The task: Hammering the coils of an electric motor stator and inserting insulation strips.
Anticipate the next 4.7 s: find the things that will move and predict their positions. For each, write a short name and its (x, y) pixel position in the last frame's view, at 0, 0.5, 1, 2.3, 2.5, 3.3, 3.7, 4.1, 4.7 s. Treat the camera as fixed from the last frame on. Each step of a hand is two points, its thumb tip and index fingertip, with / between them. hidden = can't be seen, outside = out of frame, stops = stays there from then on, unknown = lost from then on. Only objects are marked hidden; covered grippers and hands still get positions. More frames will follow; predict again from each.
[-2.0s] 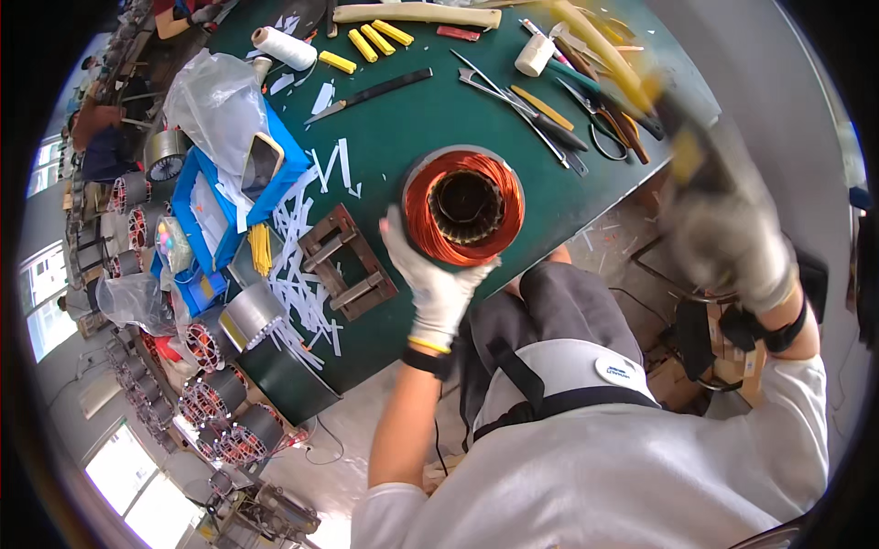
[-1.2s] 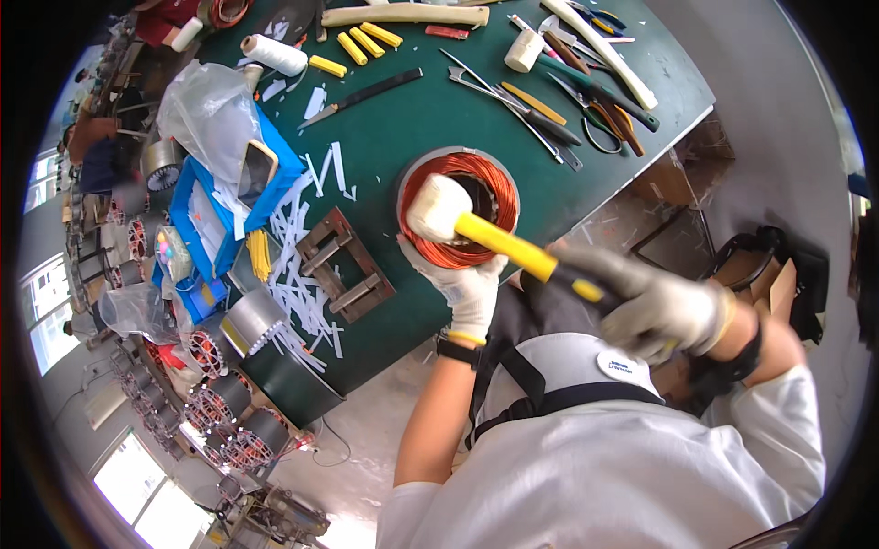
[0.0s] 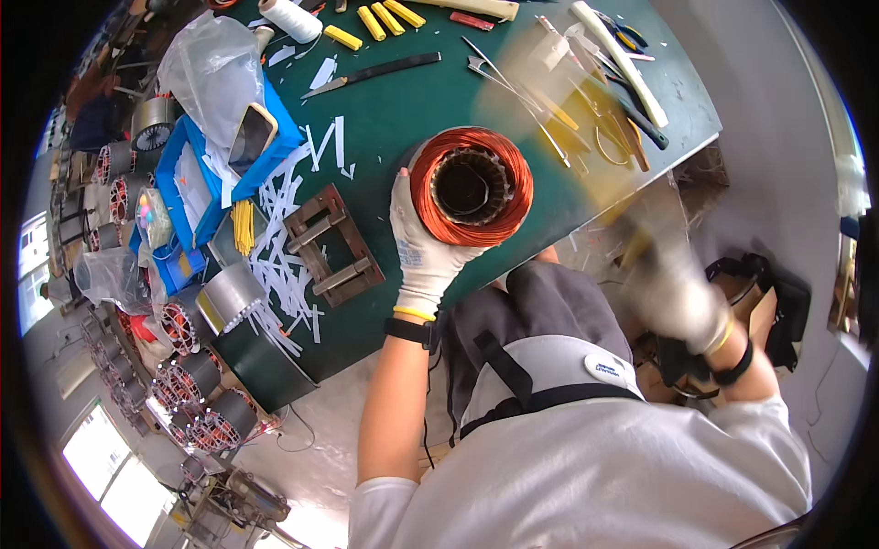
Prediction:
motor stator with copper coils: (468, 187) (468, 189) (457, 199) (462, 202) (467, 195) (461, 201) (460, 203) (473, 186) (455, 185)
white mallet with yellow and black handle: (591, 165) (530, 250) (525, 223) (529, 235) (743, 7) (677, 46) (558, 172) (529, 258) (667, 32)
left hand: (496, 239)/(402, 173) (506, 236)/(398, 203) (493, 243)/(398, 196) (509, 248)/(396, 204) (513, 242)/(401, 201) (504, 245)/(396, 207) (511, 245)/(400, 223) (509, 242)/(408, 178) (490, 231)/(382, 184)
right hand: (654, 244)/(636, 198) (627, 319)/(590, 263) (631, 319)/(584, 241) (656, 285)/(594, 230) (727, 126)/(707, 107) (698, 174)/(686, 93) (670, 268)/(630, 204) (615, 349)/(580, 272) (720, 196)/(678, 140)

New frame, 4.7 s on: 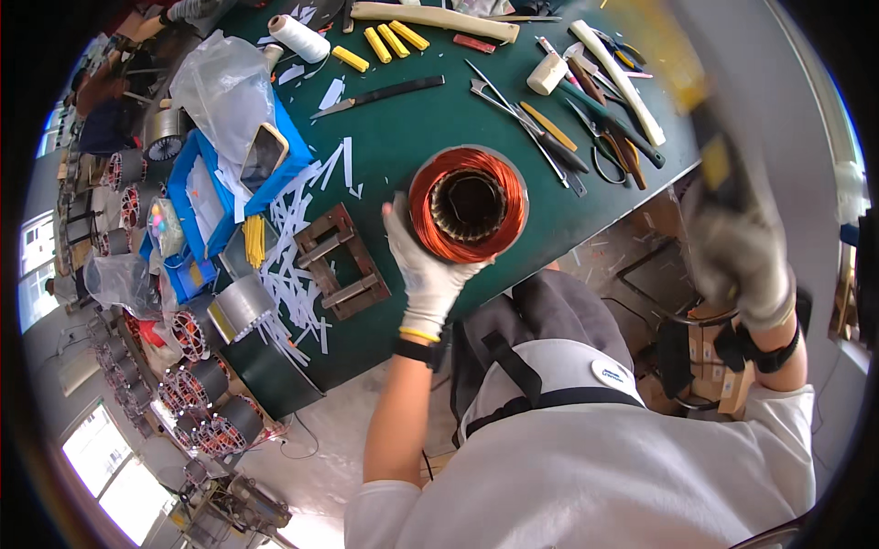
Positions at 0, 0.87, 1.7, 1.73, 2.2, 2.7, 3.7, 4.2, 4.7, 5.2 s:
motor stator with copper coils: (467, 203) (463, 188) (470, 216) (468, 218) (462, 226) (448, 218) (465, 201) (469, 217) (454, 216) (430, 197)
white mallet with yellow and black handle: (680, 69) (658, 178) (540, 168) (543, 180) (481, 199) (445, 185) (486, 126) (532, 160) (552, 111) (571, 109)
left hand: (499, 249)/(396, 199) (504, 234)/(482, 222) (442, 201)/(399, 178) (437, 202)/(388, 183) (417, 213)/(407, 195) (422, 223)/(377, 209) (448, 203)/(404, 177) (432, 203)/(407, 177) (510, 266)/(476, 255) (437, 169)/(413, 193)
right hand: (719, 231)/(683, 174) (662, 204)/(654, 175) (572, 192)/(561, 157) (573, 193)/(559, 157) (527, 193)/(500, 167) (484, 182)/(456, 152) (520, 130)/(508, 114) (555, 166)/(544, 160) (570, 133)/(556, 109) (493, 164)/(468, 189)

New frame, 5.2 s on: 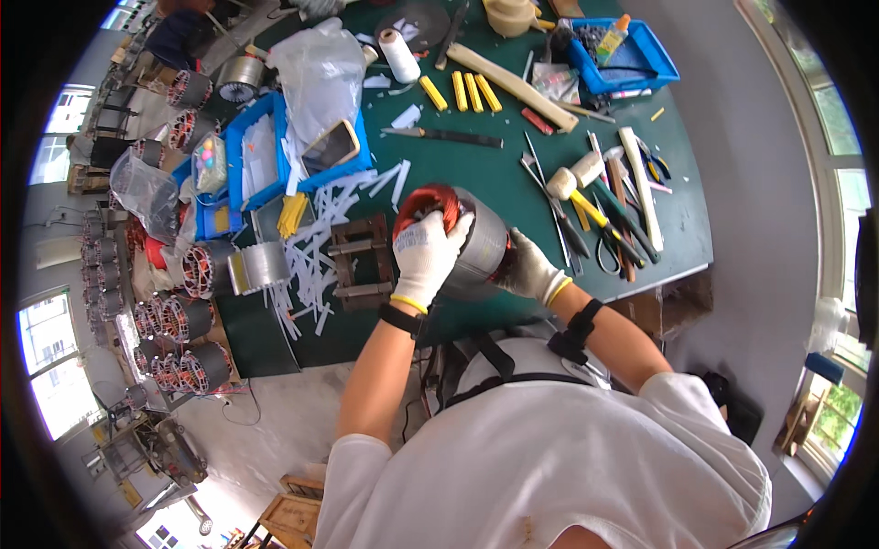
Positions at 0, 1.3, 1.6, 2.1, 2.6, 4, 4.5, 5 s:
motor stator with copper coils: (457, 239) (471, 258) (469, 259) (473, 262) (478, 270) (471, 249) (465, 253) (470, 257)
long wide cream-colored beating stick: (512, 85) (506, 77) (510, 75) (535, 232) (587, 228) (717, 313) (747, 259) (735, 392)
left hand: (474, 221)/(448, 232) (445, 266)/(439, 237) (447, 267)/(435, 240) (465, 301)/(462, 274) (473, 311)/(476, 277) (458, 284)/(459, 252) (449, 283)/(449, 256) (455, 293)/(455, 270)
right hand: (513, 228)/(486, 241) (553, 122)/(552, 101) (556, 112)/(558, 94) (586, 320)/(602, 250) (601, 309)/(633, 244) (667, 277)/(693, 219) (635, 258)/(657, 196) (647, 291)/(677, 234)

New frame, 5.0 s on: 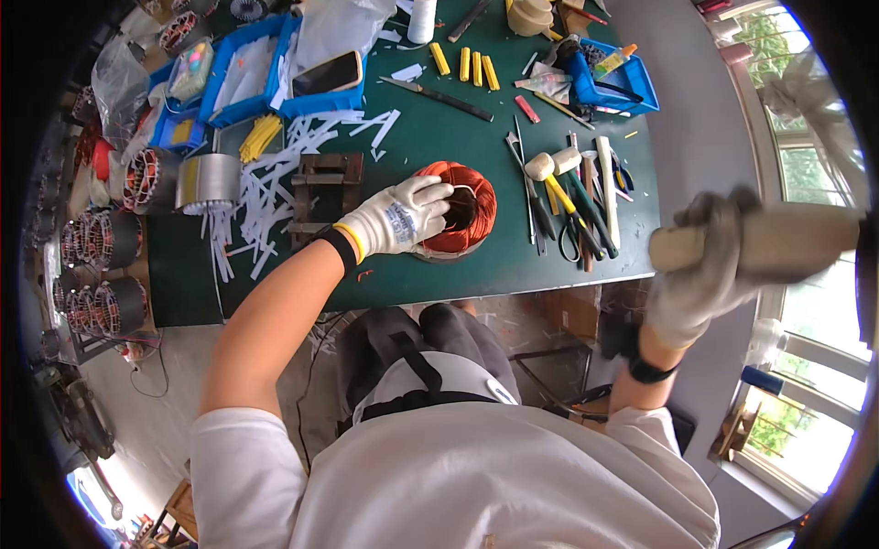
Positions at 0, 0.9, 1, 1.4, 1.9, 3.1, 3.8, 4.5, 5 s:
motor stator with copper coils: (450, 210) (470, 213) (467, 211) (463, 210) (463, 210) (456, 206) (452, 207) (437, 211) (448, 215)
long wide cream-colored beating stick: (776, 243) (749, 295) (529, 212) (669, 286) (630, 183) (547, 200) (538, 223) (502, 201) (509, 231)
left hand: (425, 246)/(429, 223) (452, 260)/(460, 220) (464, 263)/(467, 223) (366, 288)/(359, 256) (397, 183)/(384, 168) (433, 198)/(413, 170) (426, 165)/(419, 143) (402, 205)/(387, 191) (422, 212)/(401, 188)
right hand: (656, 229)/(680, 188) (648, 271)/(668, 238) (519, 295)/(541, 246) (585, 270)/(613, 244) (569, 285)/(597, 234) (513, 268)/(526, 261) (488, 261)/(505, 254) (490, 271)/(508, 254) (479, 284)/(496, 275)

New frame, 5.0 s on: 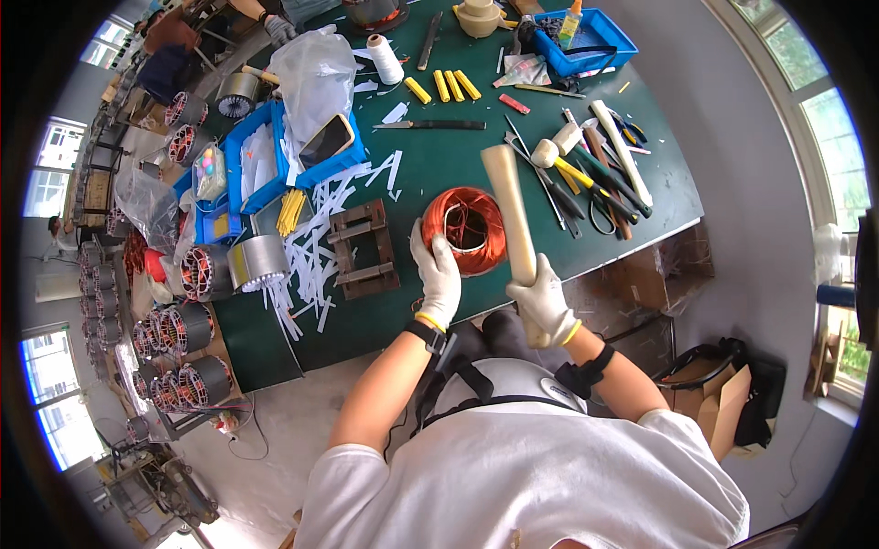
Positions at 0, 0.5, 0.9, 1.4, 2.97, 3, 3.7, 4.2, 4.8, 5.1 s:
motor stator with copper coils: (466, 231) (473, 230) (481, 218) (467, 218) (459, 222) stops
long wide cream-colored beating stick: (515, 226) (554, 229) (536, 235) (531, 219) (467, 59) stops
left hand: (439, 236)/(417, 221) (457, 219)/(435, 196) (509, 267)/(435, 239) (446, 197)/(427, 172) (396, 224)/(390, 211) (391, 225)/(386, 213) (457, 265)/(449, 260) (371, 290)/(372, 288) (428, 203)/(417, 174) (341, 168)/(354, 176)
right hand: (516, 284)/(530, 270) (537, 267)/(552, 258) (519, 283)/(536, 273) (505, 259)/(524, 252) (491, 218)/(469, 204) (485, 237)/(460, 228) (549, 181)/(553, 156) (550, 145)/(537, 135) (451, 188)/(442, 173) (456, 198)/(438, 180)

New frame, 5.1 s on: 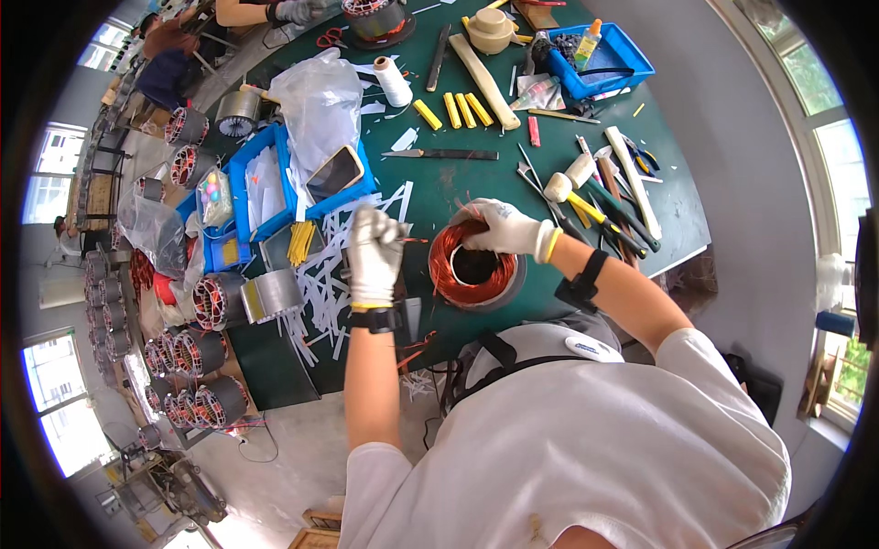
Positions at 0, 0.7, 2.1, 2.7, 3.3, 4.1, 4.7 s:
left hand: (357, 210)/(371, 218) (428, 378)/(421, 376) (457, 276)/(413, 238) (461, 250)/(447, 243) (473, 269)/(476, 259) (482, 263)/(477, 261) (464, 244)/(459, 236)
right hand: (473, 239)/(454, 218) (586, 127)/(575, 137) (484, 239)/(474, 229) (508, 277)/(502, 273) (511, 265)/(509, 257) (547, 234)/(545, 215) (484, 232)/(479, 220)

